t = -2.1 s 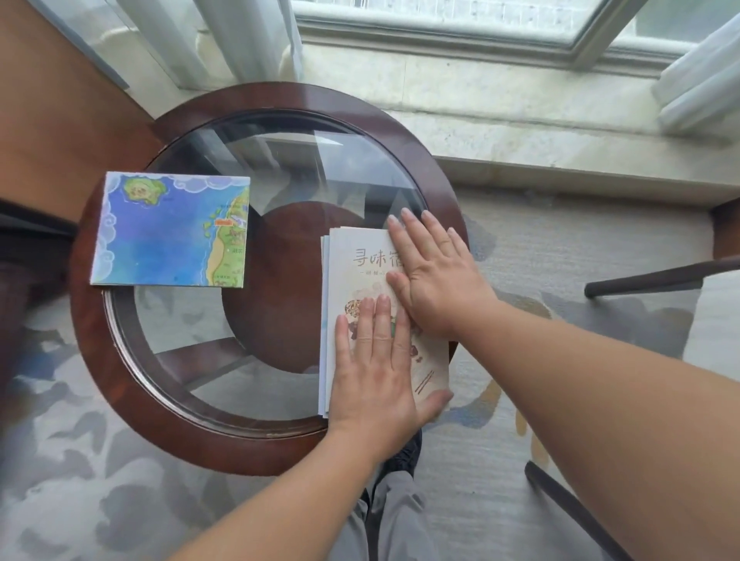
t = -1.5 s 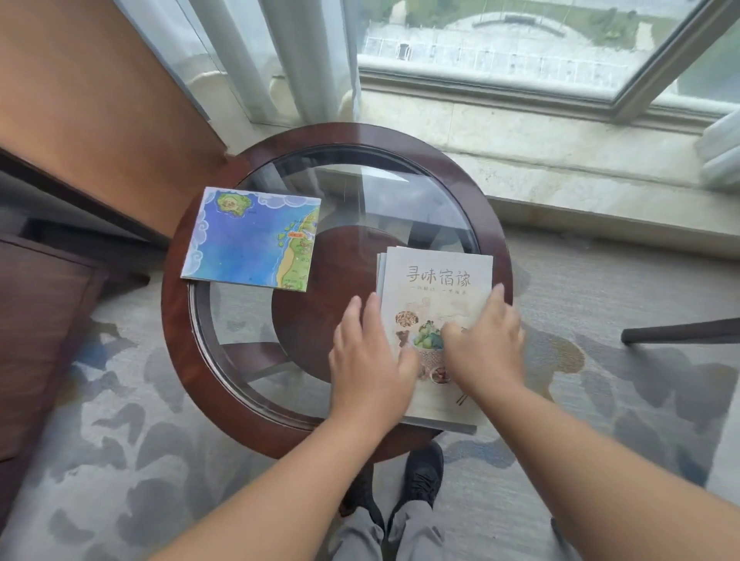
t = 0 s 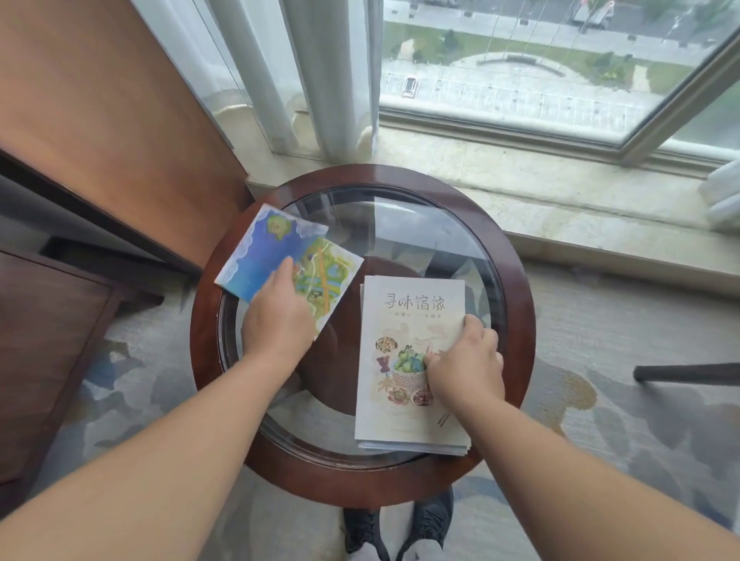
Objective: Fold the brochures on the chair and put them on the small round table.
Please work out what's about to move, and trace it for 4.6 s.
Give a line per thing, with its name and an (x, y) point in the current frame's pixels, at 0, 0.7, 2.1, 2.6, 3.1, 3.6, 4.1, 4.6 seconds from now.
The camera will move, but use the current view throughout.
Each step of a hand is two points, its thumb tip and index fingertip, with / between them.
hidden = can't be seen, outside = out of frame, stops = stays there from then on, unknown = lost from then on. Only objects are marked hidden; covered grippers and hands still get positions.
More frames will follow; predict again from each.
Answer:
stack of brochures with cream cover: (412, 362) (413, 361) (419, 368) (416, 437) (419, 452) (421, 448) stops
blue sea map brochure: (287, 268) (286, 282) (353, 292) (415, 360) (415, 371) (418, 366) (418, 366) (410, 360)
left hand: (284, 291)/(280, 254) (286, 282)/(233, 285) (325, 264)/(316, 276) (390, 346)/(347, 346) (396, 354)/(357, 362) (396, 353)/(359, 353) (393, 352)/(374, 351) (389, 355)/(383, 341)
right hand: (431, 347)/(464, 316) (432, 348)/(458, 335) (471, 335)/(466, 337) (441, 347)/(464, 339) (444, 361)/(470, 347) (440, 355)/(463, 348) (439, 358)/(465, 350) (427, 334)/(434, 335)

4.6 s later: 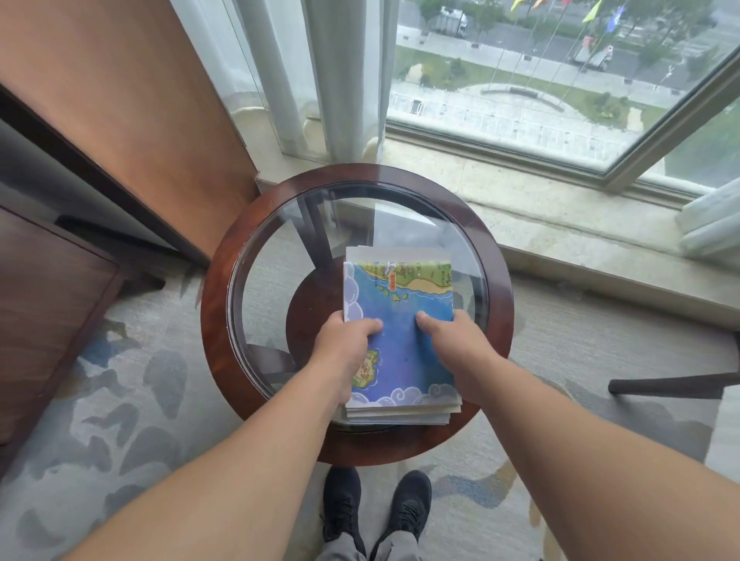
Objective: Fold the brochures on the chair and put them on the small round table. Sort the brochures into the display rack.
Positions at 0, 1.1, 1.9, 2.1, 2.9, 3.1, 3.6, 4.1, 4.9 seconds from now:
stack of brochures with cream cover: (401, 413) hidden hidden hidden outside outside outside stops
blue sea map brochure: (400, 334) hidden hidden hidden outside outside outside stops

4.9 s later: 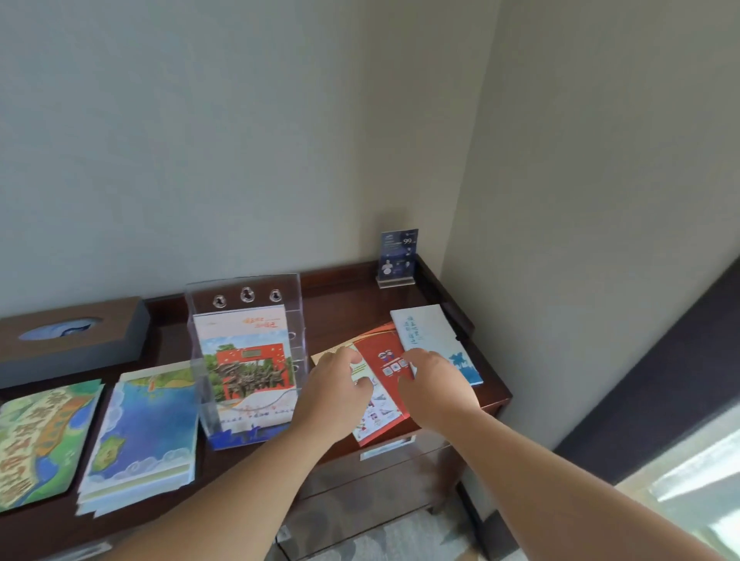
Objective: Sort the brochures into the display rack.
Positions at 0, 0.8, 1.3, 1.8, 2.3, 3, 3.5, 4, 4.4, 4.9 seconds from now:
white and teal skyline brochure: (435, 341) (430, 347) (428, 352) (412, 290) (306, 205) (230, 221) (239, 277) (246, 289) stops
left hand: (364, 369)/(359, 352) (421, 359)/(413, 356) (412, 360)/(415, 362) (395, 308)/(400, 306) (259, 210)/(264, 206) (182, 229)/(188, 224) (196, 278)/(206, 273) (200, 292)/(209, 288) (197, 290)/(207, 285) (200, 289)/(208, 275)
right hand: (407, 371)/(402, 361) (447, 359)/(452, 345) (446, 357)/(452, 348) (446, 302)/(440, 304) (348, 219)/(345, 219) (283, 229)/(275, 222) (278, 270)/(280, 275) (287, 282)/(285, 287) (290, 286)/(285, 287) (293, 287)/(284, 280)

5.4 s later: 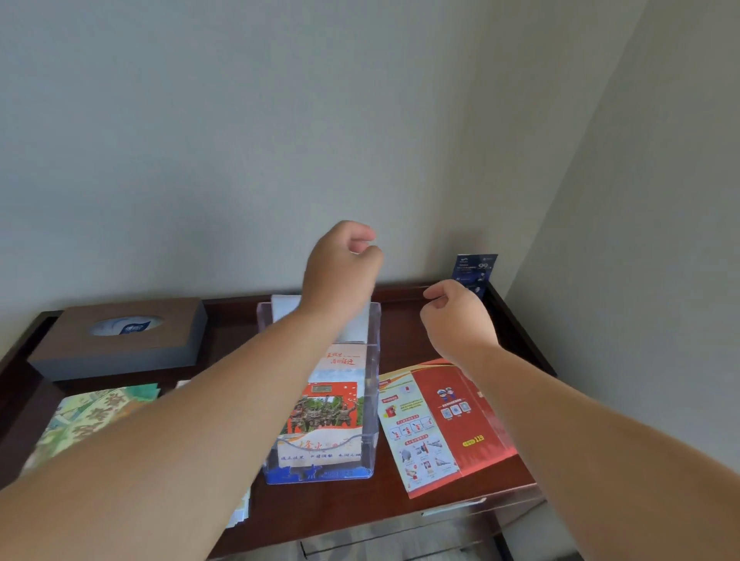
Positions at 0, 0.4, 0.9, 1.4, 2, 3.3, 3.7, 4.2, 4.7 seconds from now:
left hand: (370, 248)/(374, 232) (468, 375)/(458, 362) (460, 435)/(433, 400) (466, 423)/(444, 390) (469, 426)/(450, 396) (444, 436)/(432, 406) (481, 415)/(450, 389) (485, 418)/(451, 383) (496, 458)/(456, 415)
right hand: (434, 304)/(424, 289) (527, 368)/(517, 357) (467, 427)/(499, 380) (463, 411)/(491, 370) (457, 393)/(487, 363) (463, 414)/(454, 383) (483, 411)/(457, 367) (491, 440)/(460, 369) (471, 412)/(460, 370)

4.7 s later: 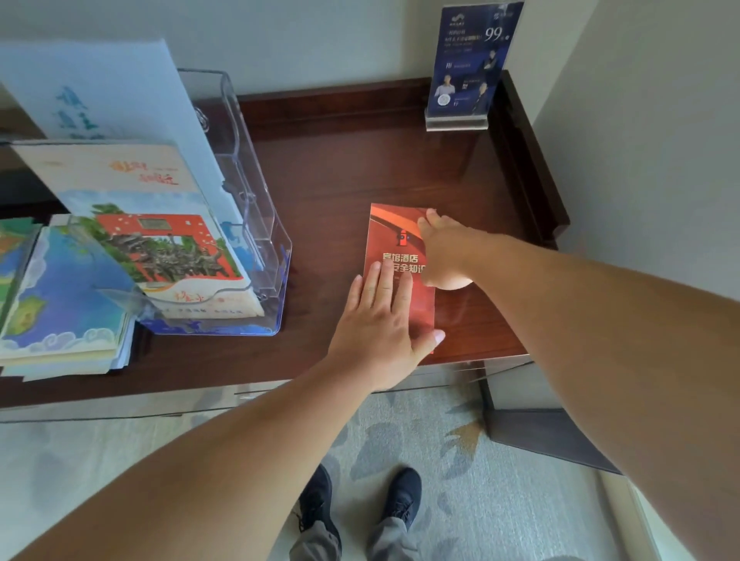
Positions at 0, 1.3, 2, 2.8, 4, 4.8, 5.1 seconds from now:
blue sea map brochure: (66, 291) (66, 291) (66, 291) (66, 291) (84, 308) (99, 349) (25, 308)
red tri-fold safety leaflet: (400, 272) (393, 299) (337, 323) stops
green illustrated tourist map brochure: (14, 260) (14, 260) (14, 260) (40, 282) (54, 319) (57, 317) (29, 314)
left hand: (437, 327)/(404, 271) (343, 281)/(352, 283) outside outside outside outside outside
right hand: (426, 269)/(425, 214) (374, 267)/(391, 249) outside (38, 322)/(89, 279) (43, 266)/(63, 232) (62, 294)/(97, 259) (6, 246)/outside

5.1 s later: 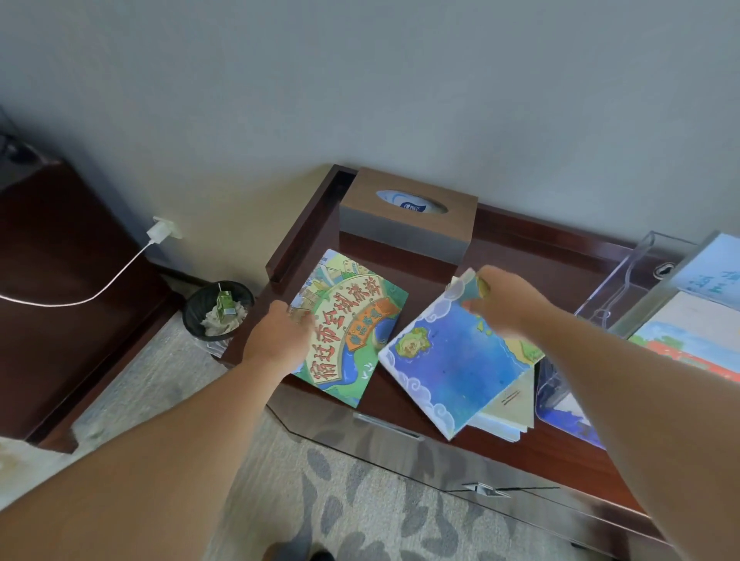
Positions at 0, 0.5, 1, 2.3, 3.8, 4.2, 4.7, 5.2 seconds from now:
blue sea map brochure: (460, 354) (490, 283) (504, 279) (469, 216) hidden hidden hidden hidden
green illustrated tourist map brochure: (343, 326) (329, 287) (337, 284) (444, 318) (457, 321) (535, 349) outside (736, 351)
left hand: (307, 312)/(291, 317) (277, 269)/(280, 299) (286, 266)/(292, 295) (399, 264)/(388, 279) (435, 278)/(429, 269) (503, 320)/(500, 317) outside (722, 297)/(734, 278)
right hand: (465, 301)/(480, 296) (514, 225)/(522, 223) (539, 219)/(538, 218) (506, 248)/(488, 251) (513, 293)/(498, 284) (607, 325)/(597, 317) outside outside

